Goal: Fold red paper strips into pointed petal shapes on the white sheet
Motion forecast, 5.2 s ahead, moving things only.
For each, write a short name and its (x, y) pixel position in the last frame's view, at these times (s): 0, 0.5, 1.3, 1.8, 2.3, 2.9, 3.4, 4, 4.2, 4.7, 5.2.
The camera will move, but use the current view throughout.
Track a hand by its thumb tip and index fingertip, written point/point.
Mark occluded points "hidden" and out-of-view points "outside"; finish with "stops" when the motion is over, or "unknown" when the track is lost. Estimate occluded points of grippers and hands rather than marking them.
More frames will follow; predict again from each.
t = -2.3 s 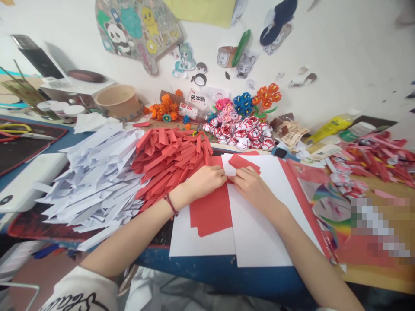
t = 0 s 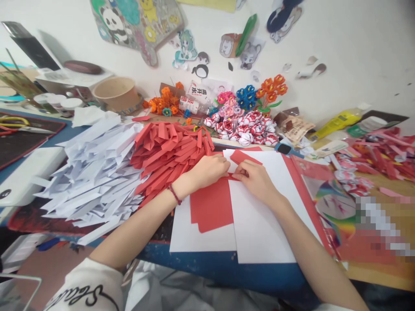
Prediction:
narrow folded red paper strip: (231, 176) (231, 175) (233, 177) (232, 175) (237, 177) (234, 163) (182, 134) hidden hidden hidden hidden
red paper rectangle: (245, 158) (245, 158) (245, 158) (245, 158) (245, 158) (245, 158) (245, 161) (247, 161) (249, 159) (221, 147) (224, 155)
left hand: (229, 173)/(223, 171) (220, 171)/(220, 173) (220, 176)/(219, 179) (223, 176)/(222, 177) (226, 177)/(226, 180) (215, 162)/(219, 167) (186, 144)/(187, 144) (218, 171)/(218, 173) (220, 169)/(219, 171) (219, 153)/(221, 144) (222, 153)/(221, 161)
right hand: (235, 174)/(238, 175) (240, 173)/(237, 176) (243, 177)/(238, 180) (237, 177)/(235, 176) (242, 176)/(239, 181) (258, 166)/(247, 165) (248, 165)/(250, 158) (255, 163)/(253, 154) (262, 158)/(259, 155) (231, 144)/(223, 145) (233, 153)/(228, 157)

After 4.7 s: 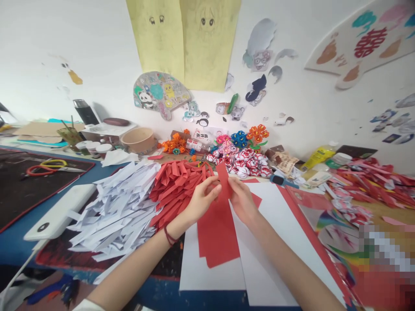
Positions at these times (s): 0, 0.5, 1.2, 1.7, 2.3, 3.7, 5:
red paper rectangle: (224, 181) (226, 188) (226, 184) (221, 187) (219, 188) (224, 198) (223, 207)
left hand: (222, 186)/(223, 179) (224, 187)/(224, 193) (218, 186)/(213, 190) (224, 189)/(222, 184) (223, 188)/(221, 194) (223, 189)/(223, 191) (224, 192)/(221, 200)
right hand: (231, 179)/(225, 179) (233, 186)/(229, 189) (235, 188)/(235, 189) (228, 195)/(225, 193) (229, 190)/(227, 185) (227, 192)/(227, 194) (227, 193)/(227, 200)

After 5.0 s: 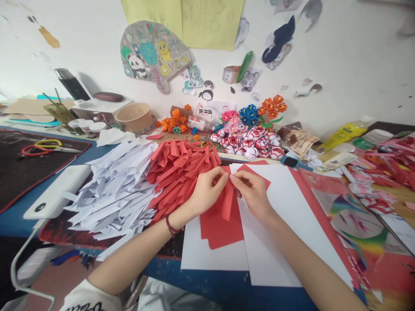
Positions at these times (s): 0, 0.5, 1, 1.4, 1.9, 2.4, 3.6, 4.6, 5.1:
red paper rectangle: (228, 192) (234, 188) (244, 177) (242, 178) (233, 187) (241, 179) (229, 192) (243, 197) (244, 197)
left hand: (229, 175)/(226, 184) (235, 180)/(228, 191) (236, 182)/(233, 194) (234, 179)/(227, 193) (233, 178)/(224, 190) (234, 179)/(230, 195) (225, 178)/(223, 185) (238, 183)/(233, 186) (237, 184)/(237, 186)
right hand: (232, 177)/(232, 184) (241, 170)/(241, 176) (253, 163)/(255, 170) (251, 164)/(253, 173) (241, 169)/(241, 175) (249, 162)/(237, 165) (229, 184)/(237, 195) (249, 184)/(252, 189) (250, 185)/(246, 184)

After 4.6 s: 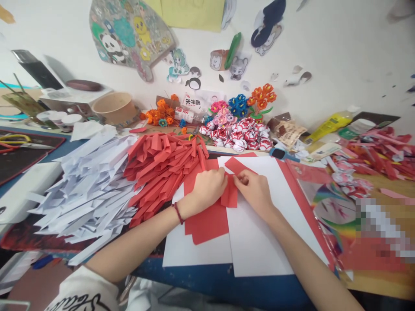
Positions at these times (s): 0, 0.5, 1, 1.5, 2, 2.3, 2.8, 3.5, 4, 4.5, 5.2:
left hand: (224, 177)/(220, 179) (223, 177)/(224, 180) (223, 176)/(223, 179) (223, 177)/(229, 177) (222, 176)/(221, 178) (221, 175)/(221, 177) (226, 178)/(225, 180) (223, 177)/(222, 181) (222, 177)/(223, 180) (223, 182)/(222, 184) (224, 183)/(223, 185)
right hand: (236, 177)/(239, 182) (236, 178)/(233, 177) (236, 179)/(231, 178) (236, 178)/(232, 178) (236, 177)/(233, 181) (236, 178)/(235, 179) (237, 180)/(232, 180) stops

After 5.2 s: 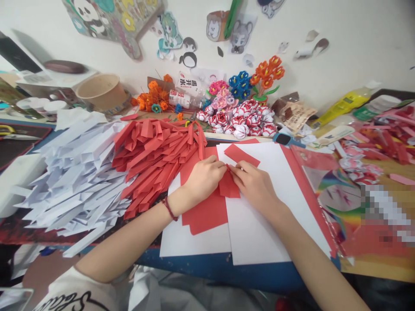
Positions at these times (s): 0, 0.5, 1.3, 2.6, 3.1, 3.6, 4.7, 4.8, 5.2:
left hand: (222, 172)/(221, 174) (221, 173)/(220, 177) (224, 176)/(222, 177) (222, 174)/(223, 175) (221, 176)/(225, 174) (221, 176)/(224, 175) (220, 182)/(226, 174) stops
right hand: (234, 172)/(230, 170) (234, 174)/(229, 170) (234, 175)/(230, 172) (233, 175)/(230, 172) (233, 174)/(230, 169) (230, 175)/(232, 176) (229, 176)/(227, 167) (230, 176)/(228, 168) (235, 176)/(237, 183)

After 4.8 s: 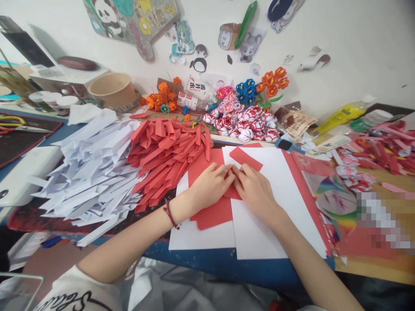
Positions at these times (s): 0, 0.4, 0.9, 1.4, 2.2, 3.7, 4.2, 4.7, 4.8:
red paper rectangle: (232, 187) (233, 184) (233, 184) (228, 187) (224, 179) (229, 176) (232, 177) (235, 175) (235, 175)
left hand: (227, 182)/(232, 175) (226, 182)/(233, 172) (225, 170)/(220, 174) (229, 168)/(226, 173) (223, 160)/(222, 168) (226, 165)/(212, 173) (221, 165)/(220, 170) (226, 164)/(218, 169) (227, 164)/(220, 169)
right hand: (235, 176)/(233, 169) (241, 177)/(241, 183) (243, 176)/(245, 186) (240, 171)/(238, 171) (232, 159)/(233, 165) (231, 171)/(231, 172) (233, 169)/(235, 171) (240, 162)/(242, 170) (241, 163)/(242, 170)

